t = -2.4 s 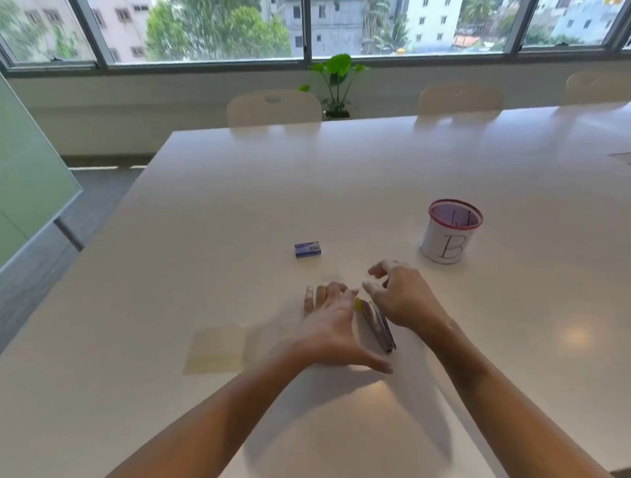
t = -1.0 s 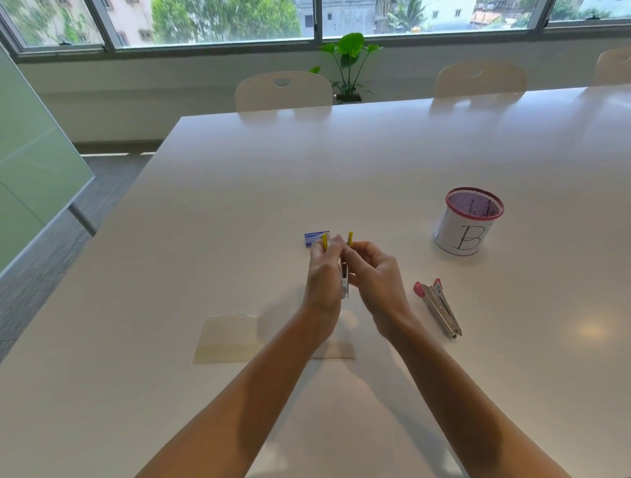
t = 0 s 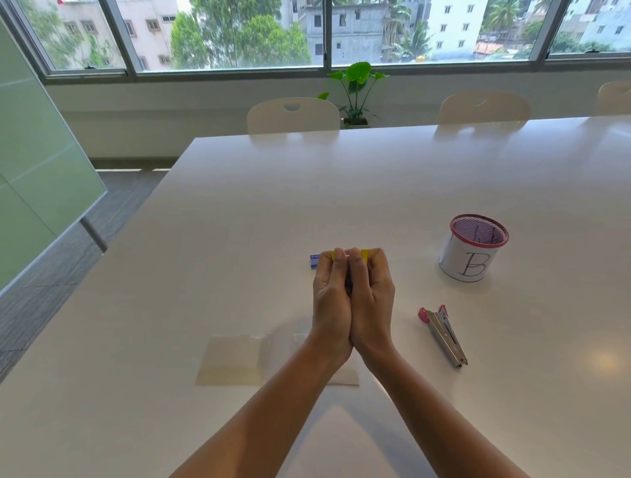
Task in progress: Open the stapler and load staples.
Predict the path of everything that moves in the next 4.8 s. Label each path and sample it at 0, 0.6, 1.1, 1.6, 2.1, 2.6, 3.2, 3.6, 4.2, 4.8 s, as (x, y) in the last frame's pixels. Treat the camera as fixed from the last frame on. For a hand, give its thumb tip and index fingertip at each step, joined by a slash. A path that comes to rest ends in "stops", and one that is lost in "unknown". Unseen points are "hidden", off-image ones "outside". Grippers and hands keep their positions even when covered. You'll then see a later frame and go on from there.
yellow and metal stapler: (349, 271) (328, 279) (322, 276) (351, 265) (354, 290) (351, 315) (342, 318) (343, 322) stops
left hand: (336, 253)/(356, 258) (287, 238)/(311, 241) (269, 257)/(296, 248) (312, 274)/(323, 265) (346, 277)/(365, 292) (341, 261)/(362, 281) (331, 270)/(363, 271) (333, 274)/(361, 281) (333, 277)/(363, 283) (330, 280)/(355, 284)
right hand: (361, 251)/(352, 270) (365, 252)/(359, 256) (364, 270)/(365, 259) (393, 243)/(394, 238) (371, 239)/(370, 233) (340, 259)/(339, 260) (345, 276)/(334, 274) (337, 280)/(332, 282) (340, 284)/(336, 282) (345, 294)/(335, 286)

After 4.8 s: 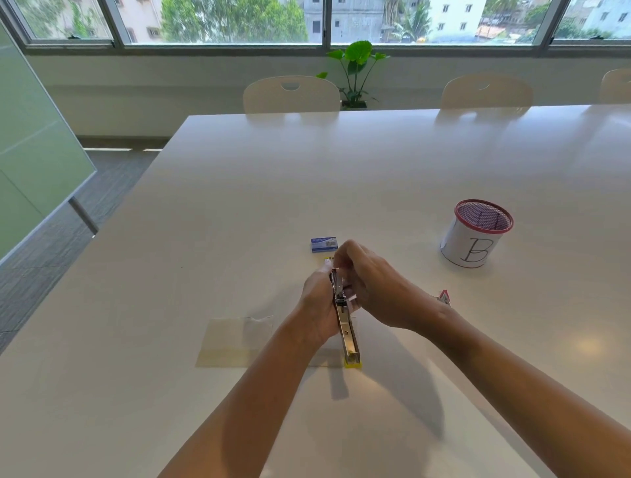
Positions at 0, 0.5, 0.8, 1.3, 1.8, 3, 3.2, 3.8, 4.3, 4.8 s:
yellow and metal stapler: (342, 307) (333, 305) (338, 308) (340, 311) (341, 307) (345, 310) (346, 308) (354, 304) (374, 315) (383, 323)
left hand: (333, 264)/(359, 268) (321, 259)/(349, 263) (327, 257)/(354, 266) (332, 257)/(363, 266) (333, 251)/(368, 259) (337, 254)/(364, 267) (338, 252)/(370, 264) (345, 252)/(359, 266) (366, 259)/(384, 275) (378, 263)/(396, 282)
right hand: (348, 277)/(339, 270) (344, 276)/(337, 272) (342, 267)/(344, 261) (342, 285)/(343, 268) (342, 283)/(342, 269) (347, 284)/(340, 278) (351, 284)/(348, 279) (436, 223)/(436, 217) (484, 221)/(484, 209) (385, 259)/(383, 258)

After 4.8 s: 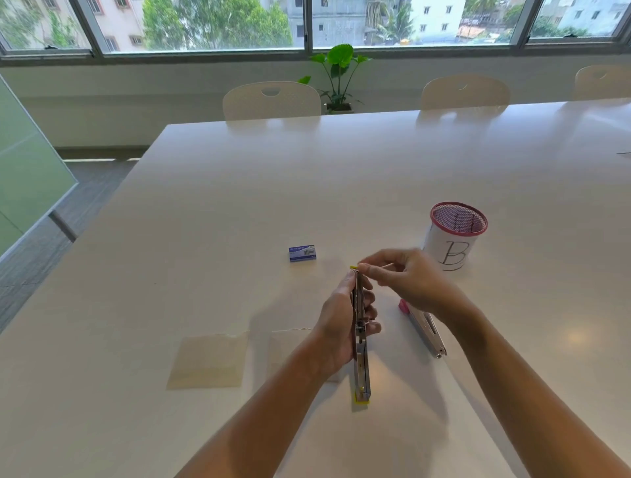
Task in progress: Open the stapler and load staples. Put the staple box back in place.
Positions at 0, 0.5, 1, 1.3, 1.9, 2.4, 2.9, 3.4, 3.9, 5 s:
yellow and metal stapler: (360, 333) (369, 337) stops
left hand: (353, 271)/(372, 290) (361, 277)/(375, 287) (303, 248)/(293, 245) (305, 262)/(292, 243) (300, 259)/(297, 248) (301, 260)/(302, 248) (299, 265)/(300, 249) (302, 265)/(296, 243) stops
right hand: (360, 267)/(358, 266) (369, 273)/(360, 269) (360, 277)/(354, 277) (354, 281)/(349, 282) (327, 253)/(331, 249) (314, 251)/(319, 258) (318, 252)/(322, 257) (313, 244)/(316, 241) (301, 252)/(302, 250) (311, 236)/(310, 241)

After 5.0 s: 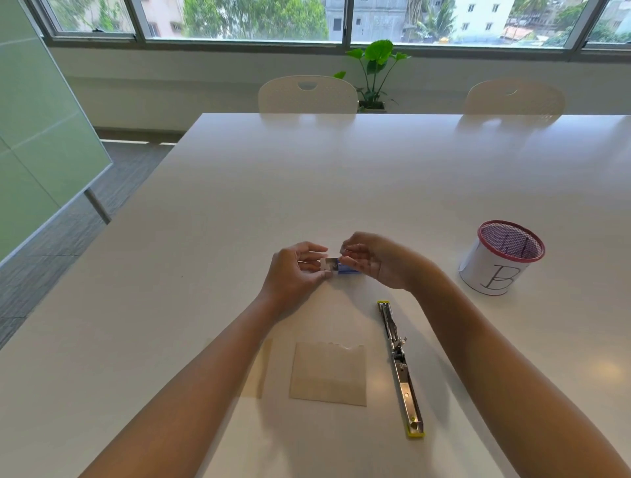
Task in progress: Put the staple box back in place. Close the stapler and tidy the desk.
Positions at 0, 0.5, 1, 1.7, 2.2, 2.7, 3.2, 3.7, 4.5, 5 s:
yellow and metal stapler: (399, 363) (399, 363) (399, 363) (399, 363) (399, 363) (399, 363) (395, 365) (385, 326) (358, 326) (357, 326)
left hand: (336, 273)/(327, 252) (328, 263)/(321, 253) (324, 263)/(321, 265) (324, 262)/(322, 264) (317, 256)/(316, 266) (333, 247)/(339, 252) (363, 262)/(373, 265) (366, 275)/(381, 294) (359, 296)/(384, 314) (360, 298)/(385, 316)
right hand: (344, 244)/(343, 250) (384, 253)/(373, 256) (356, 272)/(356, 260) (344, 274)/(346, 260) (358, 263)/(367, 246) (369, 302)/(398, 314) (375, 313)/(396, 324) (375, 269)/(385, 290) (411, 279)/(389, 277) (400, 281)/(386, 275)

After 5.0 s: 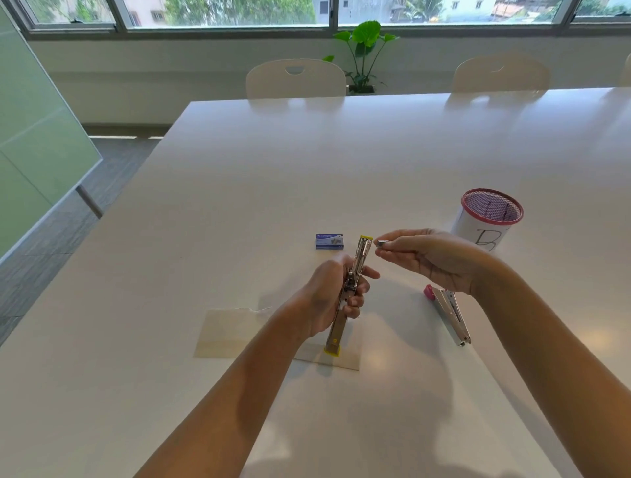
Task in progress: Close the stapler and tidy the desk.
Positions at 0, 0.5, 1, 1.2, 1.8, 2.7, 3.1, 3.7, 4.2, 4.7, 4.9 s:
strip of metal staples: (383, 243) (377, 243) (363, 260) (362, 265) (363, 271) (362, 269) (366, 270) (359, 268) hidden hidden hidden
left hand: (351, 264)/(375, 279) (350, 264)/(375, 283) (352, 273)/(376, 288) (353, 274)/(377, 289) (354, 274)/(377, 291) (355, 275)/(376, 288) (356, 279)/(376, 292) (347, 264)/(374, 285) (359, 265)/(379, 286) (382, 275)/(381, 279) (375, 263)/(382, 281)
right hand: (388, 247)/(375, 242) (383, 234)/(369, 242) (363, 255)/(360, 251) (360, 258)/(357, 256) (363, 263)/(358, 262) (364, 268)/(361, 265) (364, 265)/(363, 261) (366, 258)/(355, 263) (387, 240)/(367, 254) (396, 225)/(376, 236) (399, 222)/(379, 230)

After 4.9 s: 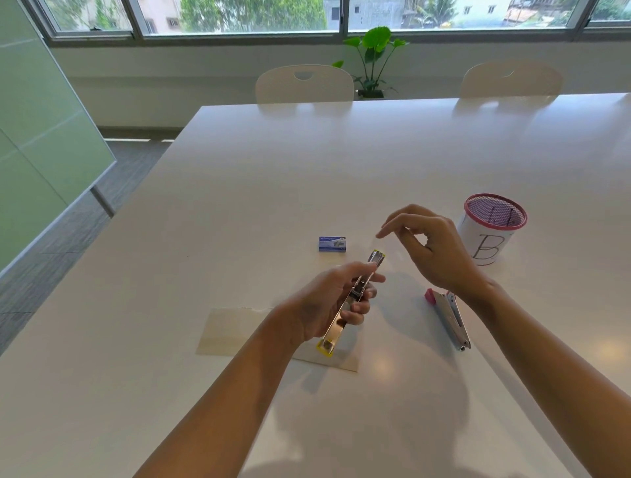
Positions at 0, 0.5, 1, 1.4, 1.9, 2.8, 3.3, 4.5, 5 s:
yellow and metal stapler: (353, 299) (349, 298) (349, 297) (340, 289) (344, 286) (372, 269) (378, 280) stops
left hand: (375, 265)/(382, 283) (361, 262)/(382, 286) (356, 268)/(377, 279) (340, 258)/(362, 260) (342, 268)/(360, 267) (380, 255)/(392, 270) (392, 270)/(395, 269) (389, 276)/(399, 274) (393, 272)/(391, 273)
right hand: (400, 225)/(380, 233) (396, 226)/(379, 231) (392, 230)/(375, 237) (364, 282)/(345, 277) (345, 314)/(337, 298) (375, 234)/(371, 239) (390, 236)/(361, 247) (387, 248)/(368, 260) (384, 243)/(367, 260)

